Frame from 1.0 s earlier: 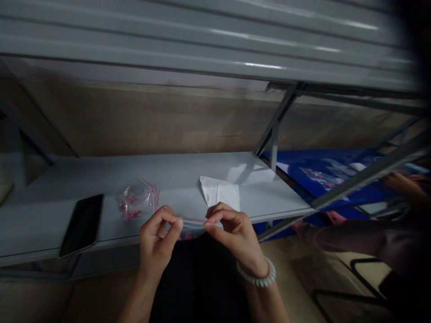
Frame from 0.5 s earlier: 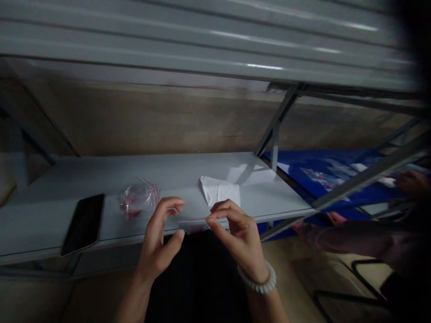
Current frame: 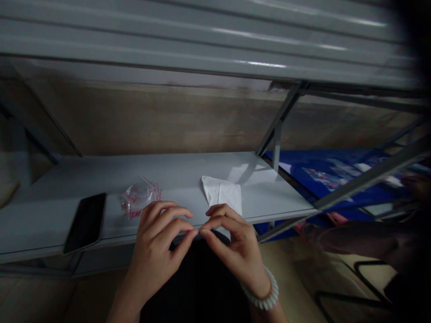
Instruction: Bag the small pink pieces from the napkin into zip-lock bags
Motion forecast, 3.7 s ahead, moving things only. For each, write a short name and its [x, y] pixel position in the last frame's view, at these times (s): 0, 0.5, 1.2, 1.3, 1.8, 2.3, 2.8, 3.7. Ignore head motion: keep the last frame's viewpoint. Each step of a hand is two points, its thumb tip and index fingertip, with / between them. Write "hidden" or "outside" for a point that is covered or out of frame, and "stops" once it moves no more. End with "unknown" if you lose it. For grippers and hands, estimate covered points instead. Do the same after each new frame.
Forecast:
small clear zip-lock bag with pink pieces: [197, 231] [167, 234] [142, 200] [143, 199] [143, 202] [144, 201] [142, 205] [147, 200]
left hand: [189, 228]/[191, 233] [151, 227]/[145, 238] [124, 195]/[123, 188] [126, 197]/[127, 189] [131, 204]/[128, 194] [141, 211]/[138, 191] [139, 210]/[140, 196] [149, 213]/[145, 194]
right hand: [204, 230]/[202, 232] [179, 227]/[177, 231] [160, 197]/[160, 202] [159, 202]/[160, 206] [156, 214]/[160, 199] [149, 215]/[151, 189] [150, 208]/[145, 184] [165, 194]/[161, 188]

